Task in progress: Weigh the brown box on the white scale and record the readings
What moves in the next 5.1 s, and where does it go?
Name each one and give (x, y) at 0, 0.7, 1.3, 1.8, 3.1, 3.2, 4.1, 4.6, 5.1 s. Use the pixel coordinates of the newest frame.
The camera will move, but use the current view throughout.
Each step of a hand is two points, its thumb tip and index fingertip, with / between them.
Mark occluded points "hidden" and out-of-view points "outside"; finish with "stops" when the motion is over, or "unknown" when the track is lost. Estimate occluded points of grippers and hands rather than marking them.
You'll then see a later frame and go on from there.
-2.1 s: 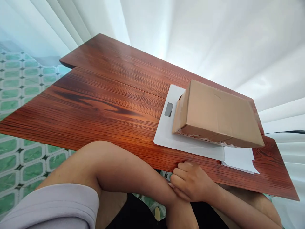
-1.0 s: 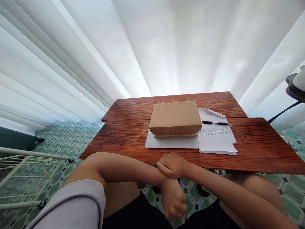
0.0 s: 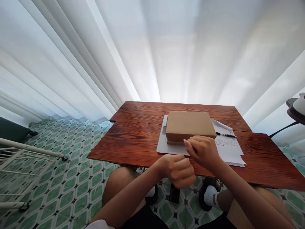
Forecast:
brown cardboard box: (190, 127) (190, 127) (189, 127) (189, 125) (161, 113) (155, 113) (141, 122) (140, 125) (139, 126)
left hand: (192, 173)/(184, 177) (166, 128)/(162, 116) (171, 126)/(168, 120) (169, 126)/(168, 119) (137, 113)/(137, 108) (130, 113)/(131, 107) (119, 116)/(118, 112) (118, 122)/(119, 119) (117, 126)/(119, 123)
right hand: (186, 140)/(192, 152) (207, 124)/(218, 114) (204, 127)/(210, 123) (202, 128)/(210, 122) (171, 126)/(180, 111) (164, 125)/(172, 111) (147, 130)/(155, 122) (145, 133)/(153, 122) (144, 134)/(153, 120)

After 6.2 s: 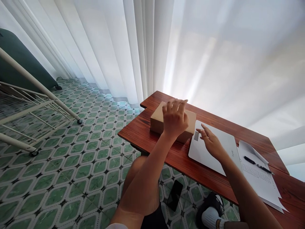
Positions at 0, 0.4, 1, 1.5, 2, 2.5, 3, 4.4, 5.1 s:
black pen: (257, 165) (257, 165) (257, 165) (257, 165) (257, 165) (259, 164) (301, 172) (294, 185) (294, 186)
left hand: (182, 111)/(187, 101) (214, 140)/(218, 134) (233, 192)/(233, 188) (234, 194)/(233, 192) (273, 218)/(279, 221) (279, 221)/(288, 218) (275, 219)/(284, 218) (276, 218)/(277, 216) (276, 218)/(278, 216)
right hand: (200, 130)/(200, 124) (219, 141)/(215, 149) (255, 161)/(259, 173) (268, 169)/(270, 170) (267, 170)/(263, 163) (265, 170)/(265, 169) (278, 172)/(284, 177) (264, 171)/(270, 181) (265, 171)/(271, 181)

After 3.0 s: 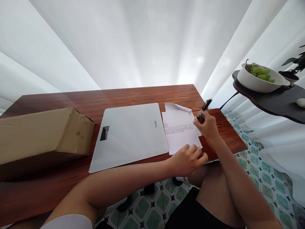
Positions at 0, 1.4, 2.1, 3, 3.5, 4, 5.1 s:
black pen: (203, 110) (202, 125) (202, 125) (200, 127) (180, 121) (178, 114) (179, 117)
left hand: (198, 162)/(203, 155) (198, 161)/(200, 157) (198, 161)/(200, 157) (199, 158)/(200, 157) (198, 159)/(201, 156) (199, 159)/(200, 156) (174, 170)/(177, 165)
right hand: (195, 118)/(199, 120) (186, 124)/(191, 131) (187, 124)/(192, 131) (188, 118)/(191, 120) (187, 119)/(185, 115) (187, 118)/(186, 116) (170, 123)/(174, 131)

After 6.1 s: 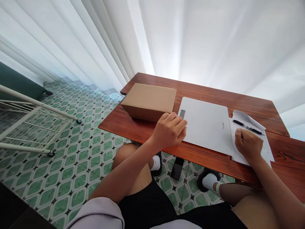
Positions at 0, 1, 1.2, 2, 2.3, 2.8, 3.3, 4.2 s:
brown cardboard box: (149, 102) (149, 102) (149, 102) (153, 103) (153, 103) (153, 102) (152, 102) (154, 97)
left hand: (185, 126)/(184, 126) (156, 104)/(159, 105) (139, 97)/(142, 90) (134, 99)/(127, 92) (134, 99)/(128, 93) (133, 99)/(127, 93) (132, 99)/(126, 92) (131, 97)/(124, 87)
right hand: (238, 131)/(242, 140) (212, 117)/(210, 125) (182, 108)/(182, 104) (166, 107)/(169, 100) (166, 107)/(169, 99) (166, 106)/(167, 101) (156, 112)/(167, 103) (160, 110)/(169, 99)

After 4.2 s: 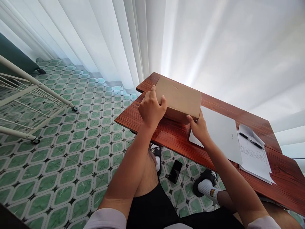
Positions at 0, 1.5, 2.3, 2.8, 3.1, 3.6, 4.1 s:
brown cardboard box: (177, 100) (236, 112) (245, 123) (240, 125) (240, 126) (237, 126) (236, 126)
left hand: (162, 97)/(154, 86) (208, 118)/(211, 106) (212, 123)/(218, 112) (210, 124)/(214, 114) stops
right hand: (187, 114)/(192, 105) (242, 135)/(246, 123) (259, 142)/(256, 130) (255, 142)/(255, 131) (255, 142)/(256, 131) (253, 142)/(255, 131) (252, 142)/(254, 132)

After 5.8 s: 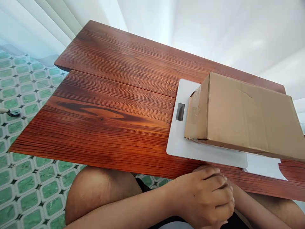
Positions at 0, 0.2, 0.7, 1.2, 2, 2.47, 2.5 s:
left hand: (232, 222)/(234, 202) (232, 216)/(232, 205) stops
right hand: (213, 181)/(206, 186) (221, 178)/(214, 185) (218, 179)/(214, 188) (218, 178)/(215, 188) (219, 179)/(216, 185) (215, 179)/(225, 174) (214, 178)/(225, 173)

